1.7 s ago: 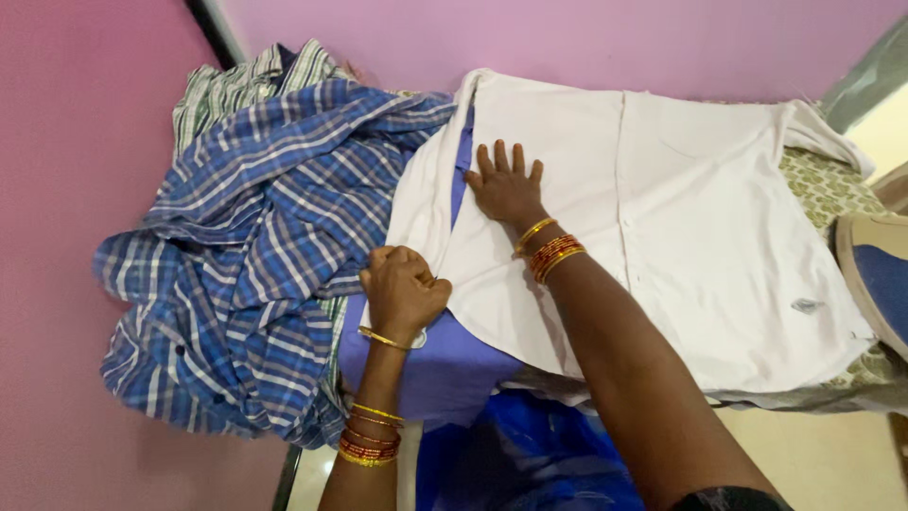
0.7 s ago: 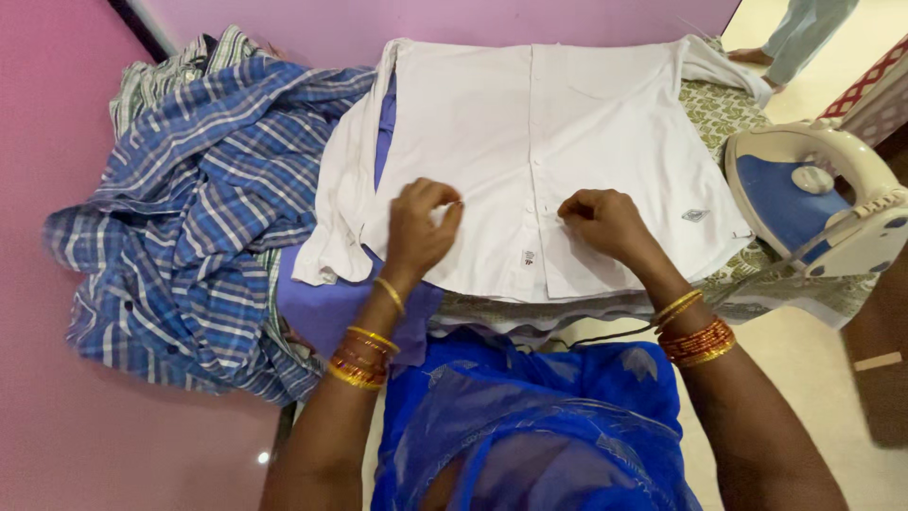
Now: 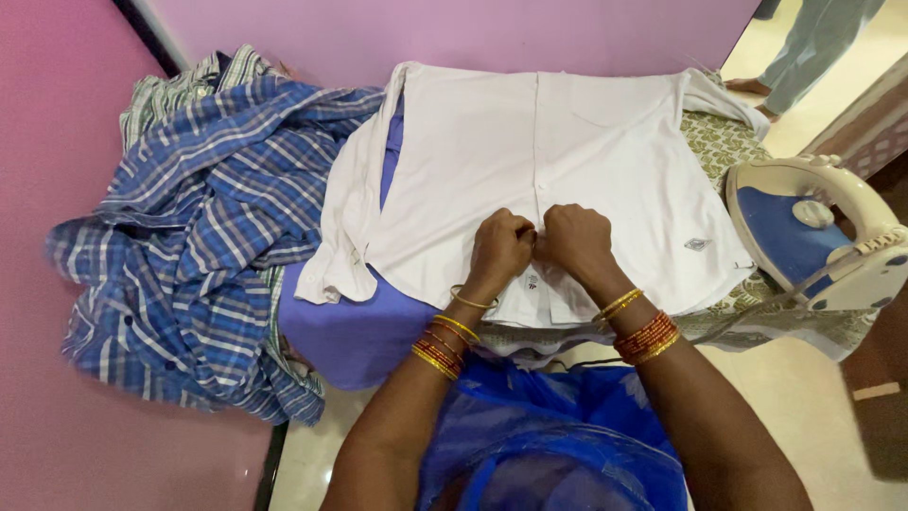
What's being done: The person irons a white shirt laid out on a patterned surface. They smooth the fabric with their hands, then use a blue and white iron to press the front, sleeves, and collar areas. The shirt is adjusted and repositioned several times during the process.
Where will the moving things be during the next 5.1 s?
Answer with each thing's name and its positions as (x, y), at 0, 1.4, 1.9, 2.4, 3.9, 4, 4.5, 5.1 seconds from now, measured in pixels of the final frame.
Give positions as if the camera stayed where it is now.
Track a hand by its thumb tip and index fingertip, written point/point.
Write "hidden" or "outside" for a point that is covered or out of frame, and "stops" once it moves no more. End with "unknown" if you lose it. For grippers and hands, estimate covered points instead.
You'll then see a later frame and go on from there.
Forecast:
right hand: (541, 241)/(556, 238) (542, 242)/(561, 235) (545, 239)/(559, 231) (567, 212)/(577, 225) (568, 231)/(568, 232) (567, 232)/(567, 232) (562, 234)/(565, 231) (560, 223)/(562, 228)

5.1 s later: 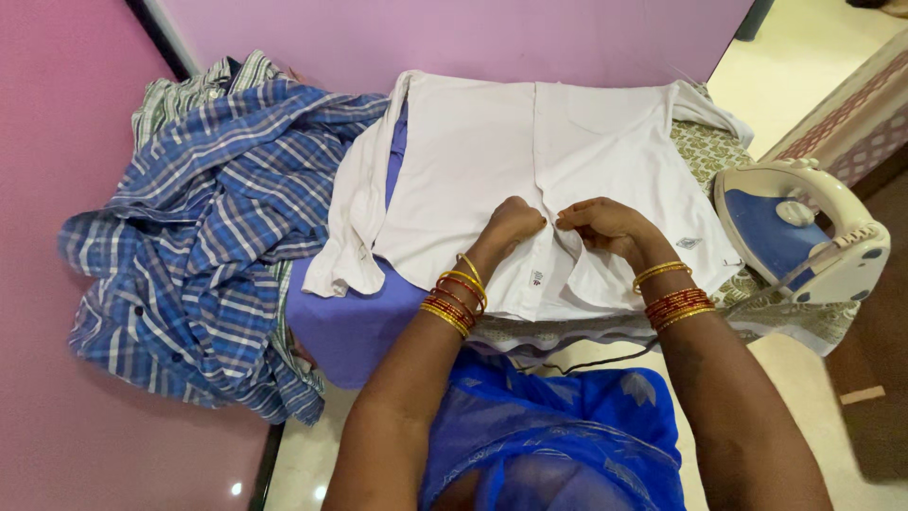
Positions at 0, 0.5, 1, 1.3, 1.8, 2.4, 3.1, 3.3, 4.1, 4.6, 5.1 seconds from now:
left hand: (533, 221)/(528, 222) (542, 216)/(541, 222) (542, 216)/(540, 223) (543, 217)/(544, 221) (548, 213)/(544, 227) (552, 214)/(543, 233) (547, 212)/(544, 223) (544, 215)/(534, 228) (473, 309)/(462, 286) (389, 274)/(395, 240) (368, 265)/(373, 260)
right hand: (559, 220)/(561, 224) (561, 214)/(555, 216) (567, 209)/(557, 218) (558, 216)/(556, 219) (556, 220)/(556, 221) (553, 218)/(556, 225) (558, 214)/(554, 218) (559, 219)/(555, 218) (533, 318)/(528, 301) (535, 319)/(531, 309) (539, 327)/(534, 317)

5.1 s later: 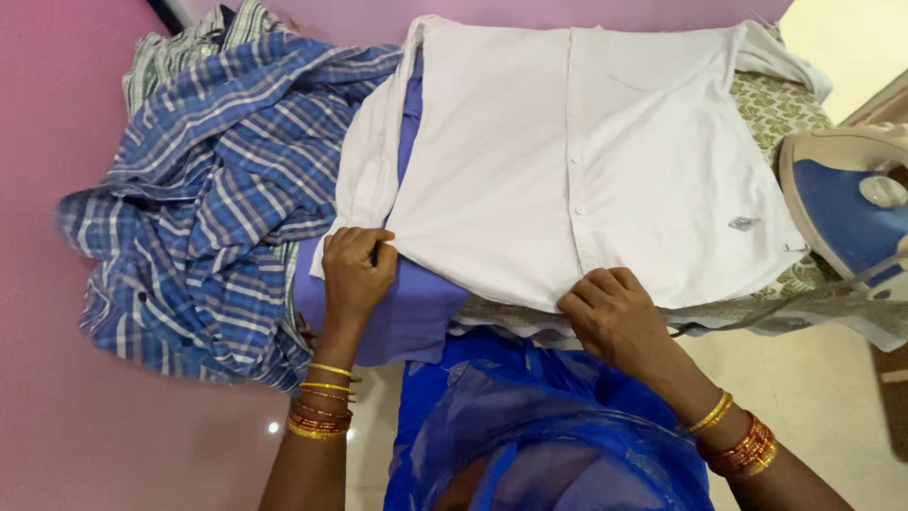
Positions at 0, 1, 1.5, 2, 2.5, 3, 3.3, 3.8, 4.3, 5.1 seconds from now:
blue and white iron: (858, 202) (858, 202) (858, 202) (858, 202) (881, 190) outside outside (796, 203) (793, 169) (786, 194)
left hand: (384, 243)/(389, 238) (689, 324)/(700, 284) (705, 319)/(710, 289) (712, 300)/(719, 280) (714, 309)/(732, 267) (713, 325)/(739, 275) (696, 329)/(727, 279) (686, 324)/(708, 276) (691, 328)/(713, 277) (676, 293)/(690, 256)
right hand: (572, 315)/(568, 305) (788, 318)/(786, 304) (800, 251)/(804, 243) (810, 237)/(821, 243) (890, 181)/outside outside outside (806, 183)/(827, 133) (808, 130)/(825, 95) (830, 154)/(827, 121)

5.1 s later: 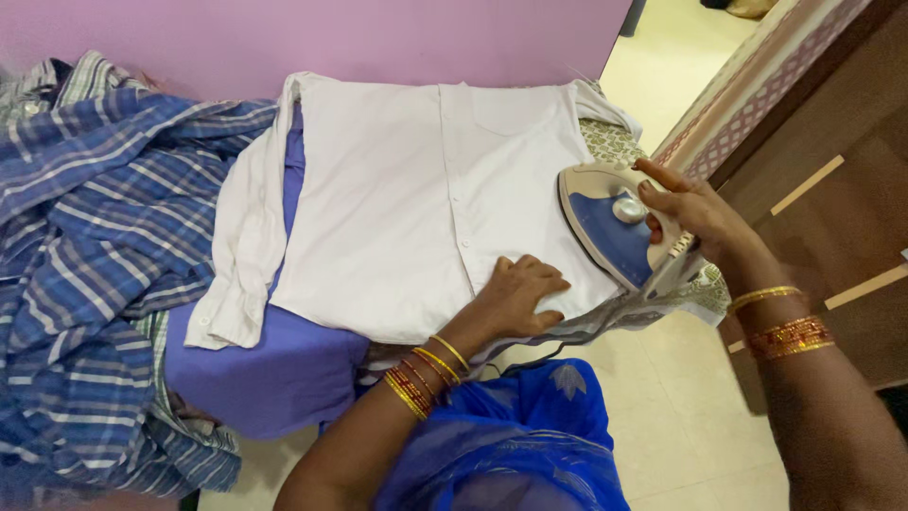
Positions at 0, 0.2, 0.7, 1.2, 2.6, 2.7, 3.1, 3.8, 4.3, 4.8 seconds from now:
blue and white iron: (624, 224) (619, 236) (607, 207) (597, 198) (608, 196) (592, 185) (578, 183) (617, 216) (621, 207) (625, 200)
left hand: (554, 317)/(560, 284) (500, 263)/(493, 249) (479, 262)/(483, 235) (488, 269)/(484, 244) (580, 344)/(601, 314) (581, 347)/(599, 318) (586, 329)/(598, 306) (495, 199)/(485, 177) (545, 230)/(538, 194) (593, 294)/(599, 252)
right hand: (639, 192)/(634, 167) (635, 206)/(628, 180) (619, 174)/(617, 151) (606, 160)/(608, 144) (623, 177)/(623, 148) (602, 163)/(601, 138) (588, 162)/(581, 138) (615, 185)/(624, 167) (622, 168)/(631, 157) (631, 158)/(637, 149)

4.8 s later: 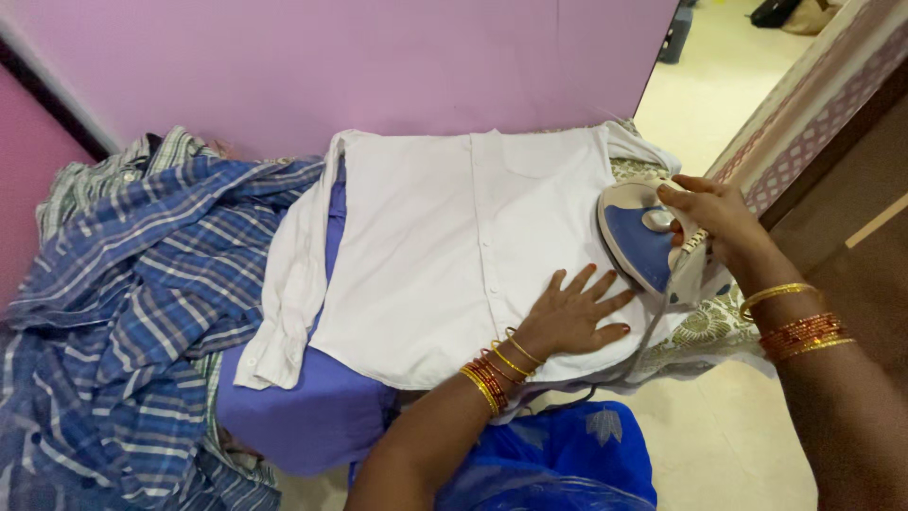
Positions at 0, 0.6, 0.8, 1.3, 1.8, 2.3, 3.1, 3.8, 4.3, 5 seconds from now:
blue and white iron: (657, 236) (602, 228) (625, 227) (680, 253) (675, 242) (649, 282) (608, 341) (722, 342) (619, 374) (601, 376)
left hand: (627, 334)/(632, 290) (639, 392)/(655, 365) (633, 390)/(653, 363) (594, 354)/(607, 318) (513, 385)/(532, 337) (515, 384)/(521, 359) (507, 376)/(514, 357) (516, 388)/(521, 358) (498, 396)/(508, 366) (467, 394)/(469, 383)
right hand: (661, 192)/(670, 180) (606, 195)/(609, 176) (631, 192)/(633, 174) (691, 215)/(694, 195) (690, 206)/(690, 190) (662, 243)/(664, 222) (628, 356)/(638, 310) (755, 340)/(772, 308) (654, 367)/(652, 330) (636, 366)/(635, 330)

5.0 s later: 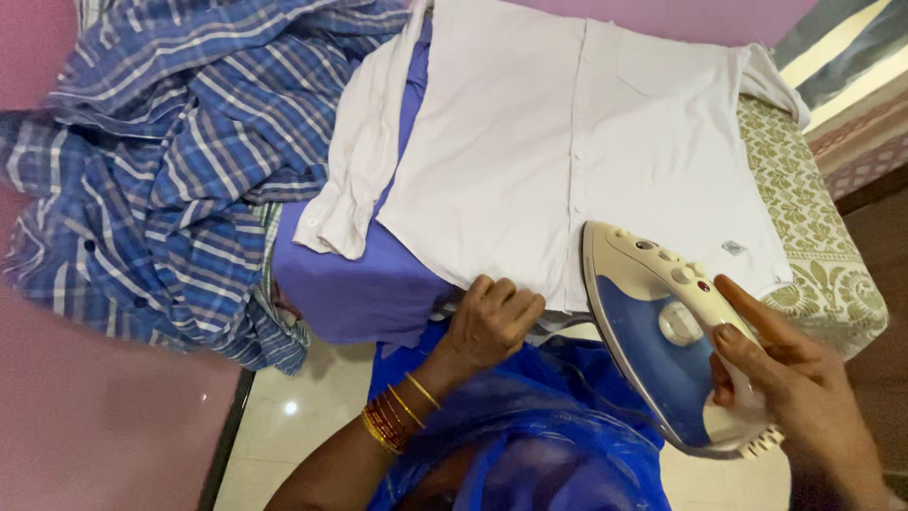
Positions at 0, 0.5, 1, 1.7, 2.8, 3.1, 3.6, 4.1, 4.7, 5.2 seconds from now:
blue and white iron: (672, 334) (588, 276) (535, 169) (530, 86) (506, 110) (491, 60) (473, 76) (435, 187) (462, 250) (523, 267)
left hand: (528, 316)/(534, 305) (459, 234)/(448, 194) (458, 240)/(410, 184) (453, 238)/(397, 181) (385, 193)/(374, 166) (388, 191)/(379, 165) (381, 187)/(368, 160) (381, 198)/(372, 171) (381, 212)/(373, 181) (386, 213)/(377, 182)
right hand: (724, 334)/(726, 297) (631, 262)/(626, 215) (556, 142)/(569, 103) (547, 37)/(548, 13) (526, 73)/(528, 44) (504, 10)/outside (491, 10)/outside (434, 139)/(432, 104) (469, 234)/(472, 177) (544, 263)/(548, 211)

